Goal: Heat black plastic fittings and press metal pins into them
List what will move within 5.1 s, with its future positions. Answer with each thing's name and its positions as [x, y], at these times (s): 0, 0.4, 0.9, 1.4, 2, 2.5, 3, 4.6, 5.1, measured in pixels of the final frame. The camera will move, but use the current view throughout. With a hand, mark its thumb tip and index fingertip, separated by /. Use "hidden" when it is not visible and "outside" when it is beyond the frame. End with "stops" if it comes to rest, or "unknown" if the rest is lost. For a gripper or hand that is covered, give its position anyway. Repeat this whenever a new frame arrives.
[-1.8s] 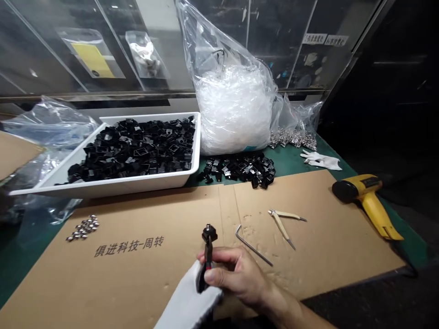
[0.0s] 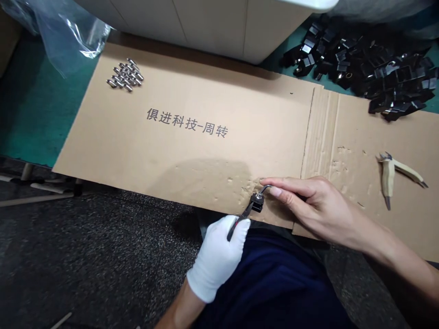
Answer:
dark-handled pliers: [241, 219] [241, 218] [243, 218] [244, 217] [247, 216] [247, 218] [246, 220] hidden outside
metal hex key: [270, 186] [270, 187] [271, 190] [274, 195] [270, 197] [271, 192] [273, 186] [111, 49] [271, 118]
left hand: [243, 220]/[244, 233] [244, 220]/[243, 235] [245, 219]/[248, 236] [246, 220]/[250, 236] [249, 219]/[255, 237] [250, 221]/[254, 237] [248, 224]/[252, 239] unknown
right hand: [274, 193]/[259, 184] [276, 191]/[258, 183] [275, 195]/[260, 188] [276, 203]/[262, 191] [274, 208]/[263, 192] unknown

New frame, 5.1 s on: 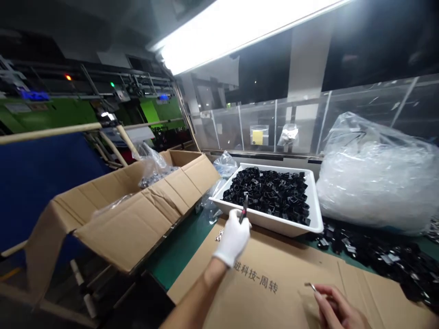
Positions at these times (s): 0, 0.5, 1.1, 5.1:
dark-handled pliers: [244, 212] [251, 193] hidden [301, 299]
metal hex key: [314, 288] [319, 294] [325, 300] [354, 289]
left hand: [246, 219]/[246, 222] [253, 201]/[252, 204] [342, 240]/[333, 240] [307, 311]/[310, 313]

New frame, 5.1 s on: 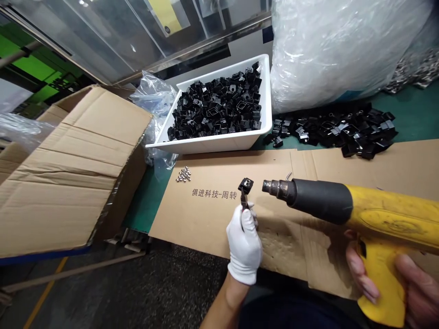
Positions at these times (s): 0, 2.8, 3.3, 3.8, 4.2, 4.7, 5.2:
dark-handled pliers: [244, 203] [257, 203] [249, 201] [241, 200] [245, 203] stops
black plastic fitting: [246, 186] [262, 184] [255, 183] [249, 182] [254, 188] stops
left hand: [245, 211]/[254, 208] [259, 211]/[265, 213] unknown

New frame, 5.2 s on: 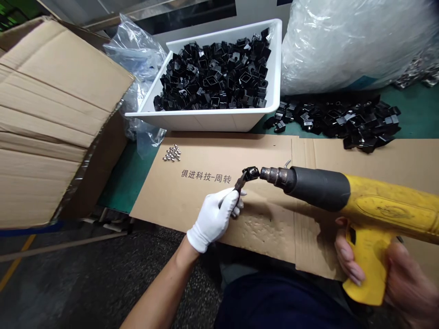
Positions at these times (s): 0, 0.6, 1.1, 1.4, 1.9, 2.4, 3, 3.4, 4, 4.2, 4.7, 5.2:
left hand: [237, 192]/[245, 198] [235, 194]/[239, 207] stops
right hand: [396, 245]/[344, 225] [391, 247]/[343, 227] [392, 248]/[344, 227] [391, 244]/[344, 227] [397, 251]/[344, 229] [396, 250]/[345, 227] [398, 253]/[345, 226] [397, 254]/[344, 226] [397, 258]/[345, 227] [398, 251]/[347, 226] [400, 256]/[345, 227] [406, 253]/[346, 226]

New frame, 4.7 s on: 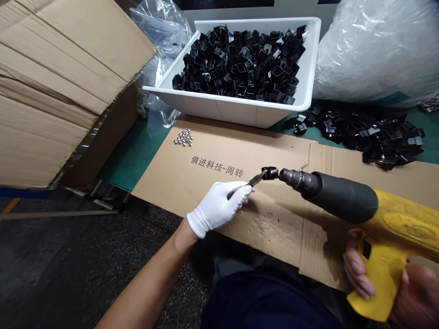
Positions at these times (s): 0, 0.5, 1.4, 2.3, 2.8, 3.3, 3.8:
dark-handled pliers: [248, 185] [249, 185] [252, 183] [254, 184] [252, 188] [244, 196] [243, 198]
black plastic fitting: [270, 174] [271, 173] [272, 172] [274, 173] [270, 173] [263, 185] [264, 187]
yellow heat gun: [394, 218] [399, 218] [399, 218] [400, 219] [400, 219] [386, 222] [386, 222]
left hand: [251, 189]/[251, 201] [251, 188]/[253, 201] [253, 187]/[258, 198] [255, 188]/[260, 200] [250, 186]/[258, 198] [245, 188]/[252, 210] [246, 188]/[253, 210]
right hand: [414, 274]/[355, 238] [426, 272]/[358, 237] [426, 271]/[357, 236] [431, 270]/[358, 237] [426, 267]/[358, 237] [412, 263]/[350, 238] [413, 263]/[349, 239]

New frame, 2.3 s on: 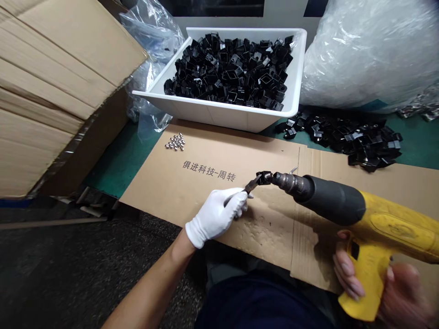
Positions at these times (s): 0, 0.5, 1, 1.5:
dark-handled pliers: [245, 189] [243, 193] [236, 201] [234, 203]
black plastic fitting: [264, 178] [260, 178] [254, 190] [255, 192]
yellow heat gun: [381, 220] [382, 220] [369, 223] [369, 223]
left hand: [245, 193]/[251, 204] [240, 192]/[249, 203] [235, 193]/[243, 215] [236, 194]/[244, 215]
right hand: [409, 268]/[345, 238] [404, 265]/[345, 238] [393, 262]/[338, 239] [394, 263]/[337, 241]

